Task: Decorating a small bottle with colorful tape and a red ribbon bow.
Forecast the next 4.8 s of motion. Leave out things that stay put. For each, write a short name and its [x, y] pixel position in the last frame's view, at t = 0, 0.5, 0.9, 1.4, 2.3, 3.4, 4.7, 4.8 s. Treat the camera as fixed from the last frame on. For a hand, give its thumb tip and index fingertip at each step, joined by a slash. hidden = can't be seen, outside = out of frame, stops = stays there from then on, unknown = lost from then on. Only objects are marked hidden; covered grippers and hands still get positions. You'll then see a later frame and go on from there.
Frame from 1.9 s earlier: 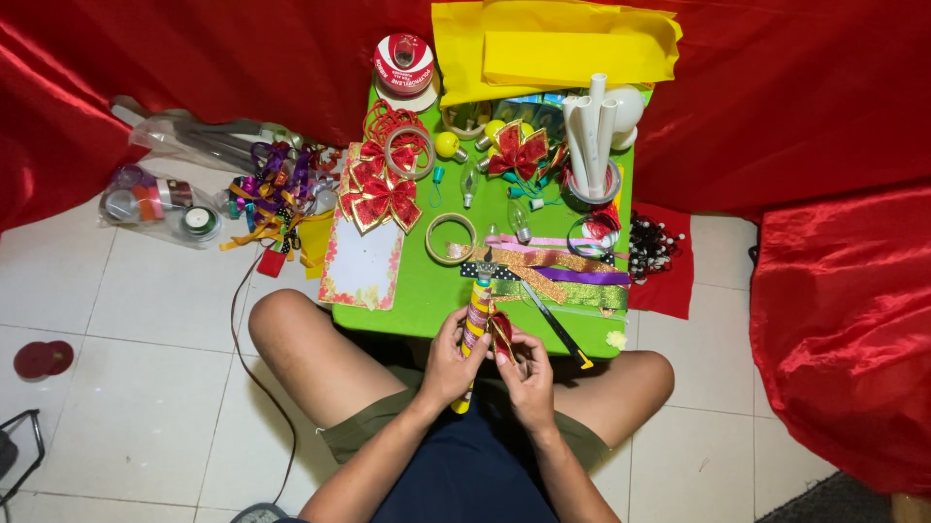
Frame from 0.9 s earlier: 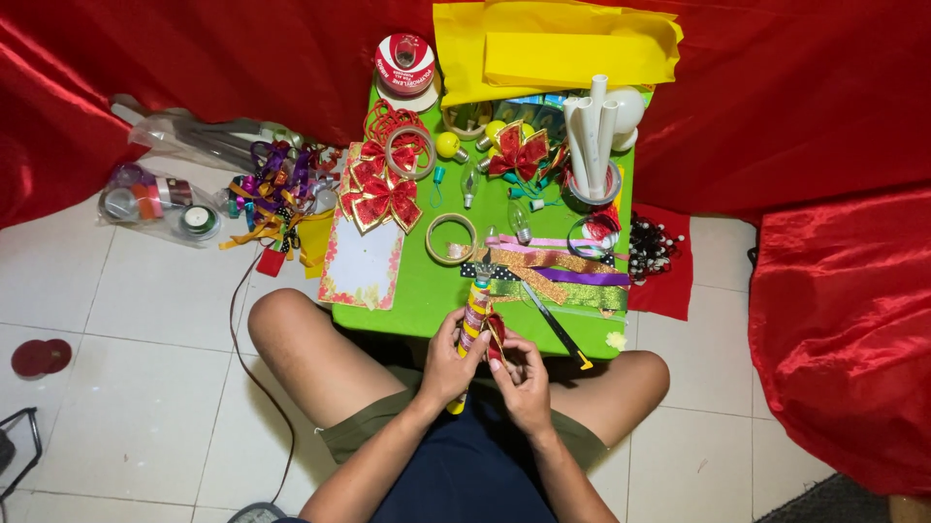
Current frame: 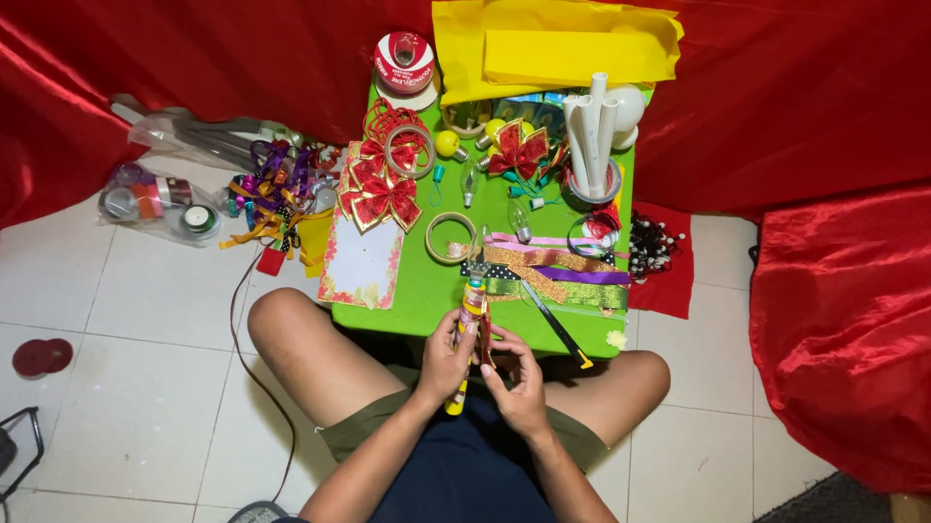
yellow ribbon-wrapped candle tube with bulb: [467, 340] [465, 356] [466, 363] [466, 363] [464, 362] [465, 365] stops
red bow with gold trim: [484, 340] [471, 330] [474, 332] [473, 332] [466, 330] [470, 315] [486, 330] [489, 329]
left hand: [475, 332]/[476, 314] [472, 345]/[479, 338] [472, 347]/[481, 340] [470, 345]/[480, 340] [467, 341]/[480, 340] [487, 354]/[487, 345] [484, 343]/[490, 341] [486, 335]/[495, 334]
right hand: [483, 372]/[492, 347] [495, 362]/[501, 344] [506, 356]/[507, 327] [509, 357]/[503, 338] [498, 364]/[497, 344] [500, 349]/[497, 328] [510, 342]/[510, 336] [512, 344]/[512, 337]

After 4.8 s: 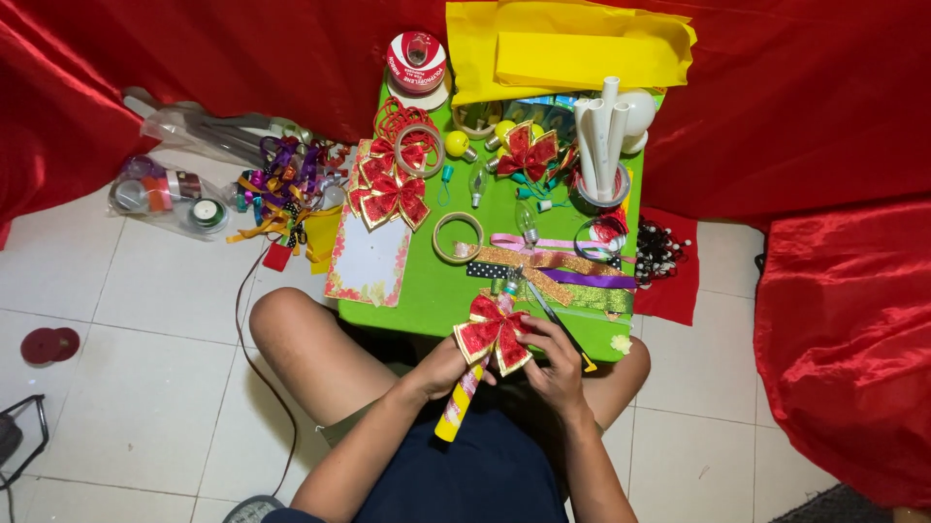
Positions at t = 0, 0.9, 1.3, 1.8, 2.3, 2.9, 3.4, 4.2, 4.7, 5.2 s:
yellow ribbon-wrapped candle tube with bulb: [474, 370] [476, 368] [490, 360] [500, 345] [498, 346] [500, 340] [500, 337] [492, 348] [487, 352] [485, 353]
red bow with gold trim: [495, 330] [490, 335] [498, 315] [508, 295] [513, 299] [515, 293] [513, 293] [506, 307] [499, 308] [497, 309]
left hand: [492, 336]/[501, 335] [485, 335]/[497, 338] [494, 322]/[512, 325] [503, 320]/[506, 317] [498, 310]/[512, 315] [497, 299]/[514, 305] [497, 293]/[509, 302] [501, 304]/[507, 311] [490, 308]/[498, 316] [491, 309]/[496, 318]
right hand: [518, 345]/[518, 339] [512, 352]/[511, 346] [535, 326]/[531, 316] [541, 308]/[537, 299] [544, 312]/[540, 307] [536, 309]/[539, 302] [532, 310]/[537, 306] [520, 320]/[552, 303] [526, 326]/[523, 315] [526, 345]/[507, 321]

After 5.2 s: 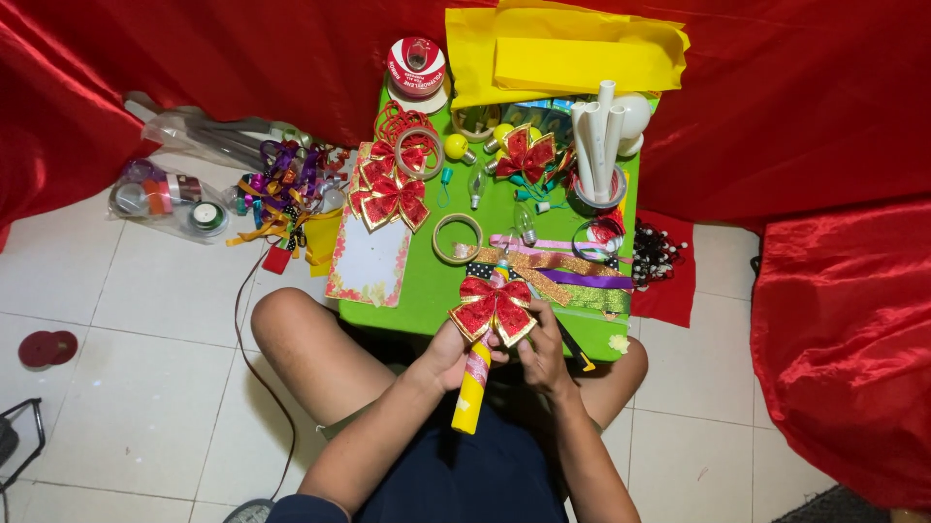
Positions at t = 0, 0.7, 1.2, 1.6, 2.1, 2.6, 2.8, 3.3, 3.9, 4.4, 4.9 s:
yellow ribbon-wrapped candle tube with bulb: [482, 350] [481, 355] [481, 355] [470, 359] [469, 361] [471, 363] [472, 366] [472, 370] [470, 370] [470, 369] [477, 370]
red bow with gold trim: [493, 307] [496, 313] [495, 313] [491, 314] [488, 313] [487, 317] [488, 321] [482, 326] [480, 331] [482, 336] [490, 343]
left hand: [487, 306]/[492, 316] [491, 311]/[497, 316] [491, 311]/[495, 315] [480, 308]/[499, 320] [478, 307]/[502, 320] [477, 314]/[494, 324] [479, 317]/[492, 328] [479, 322]/[488, 332] [484, 330]/[491, 335] [485, 340]/[490, 339] [495, 343]/[499, 337]
right hand: [522, 342]/[503, 318] [509, 358]/[500, 333] [509, 353]/[497, 326] [537, 334]/[516, 318] [525, 335]/[504, 315] [513, 345]/[503, 331] [508, 352]/[501, 343] [493, 363]/[495, 352] [487, 368]/[487, 363] [484, 364]/[476, 370] [486, 373]/[479, 381]

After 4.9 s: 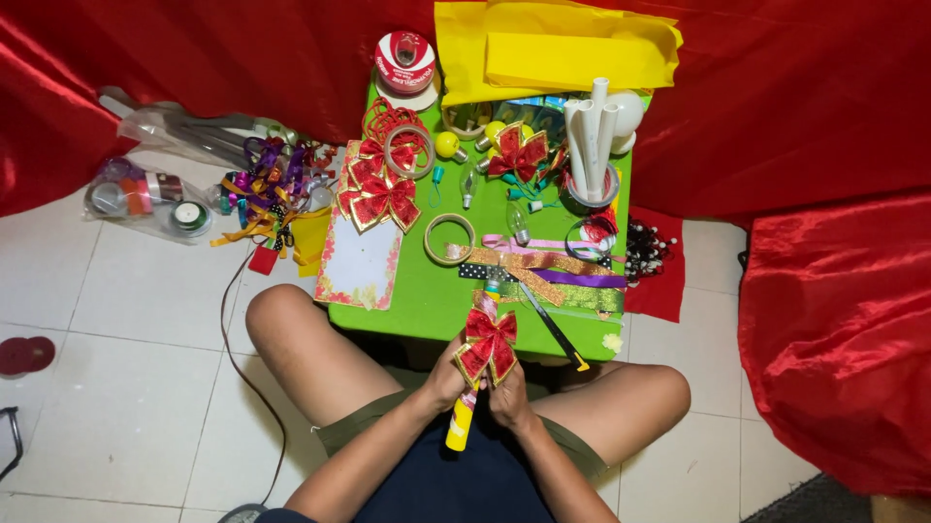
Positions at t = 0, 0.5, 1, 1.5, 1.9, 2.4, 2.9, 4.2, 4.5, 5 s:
yellow ribbon-wrapped candle tube with bulb: [474, 370] [476, 370] [474, 361] [462, 294] [470, 269] [463, 279] [409, 192] [478, 105] [490, 95] [491, 111]
red bow with gold trim: [487, 343] [490, 350] [486, 336] [473, 297] [474, 259] [462, 262] [401, 186] [478, 102] [490, 90] [492, 106]
left hand: [492, 343]/[495, 336] [492, 365]/[498, 339] [493, 346]/[493, 322] [456, 301]/[465, 271] [464, 302]/[463, 275] [475, 306]/[466, 287] [424, 232]/[425, 223] [469, 142]/[466, 141] [484, 131]/[480, 123] [480, 142]/[483, 135]
right hand: [484, 374]/[476, 381] [487, 374]/[477, 360] [486, 368]/[474, 337] [465, 365]/[468, 334] [470, 336]/[477, 306] [480, 316]/[475, 303] [486, 324]/[484, 315] stops

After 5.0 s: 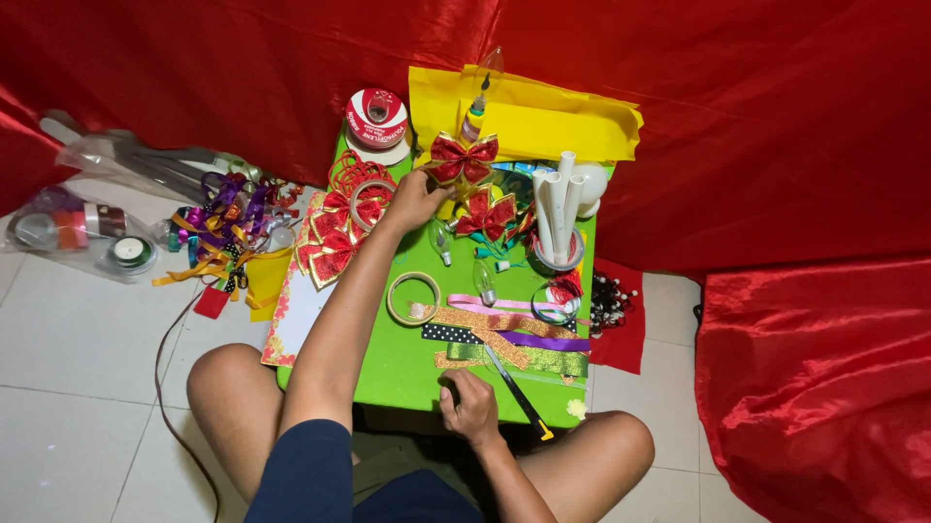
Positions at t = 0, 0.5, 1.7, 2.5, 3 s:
yellow ribbon-wrapped candle tube with bulb: [461, 163] [465, 162] [480, 189] [475, 227] [476, 227]
red bow with gold trim: [463, 158] [466, 158] [482, 182] [480, 210] [482, 208]
left hand: [449, 193]/[452, 185] [451, 192]/[448, 186] [471, 219]/[467, 213] [467, 253]/[457, 250] [468, 251]/[460, 247]

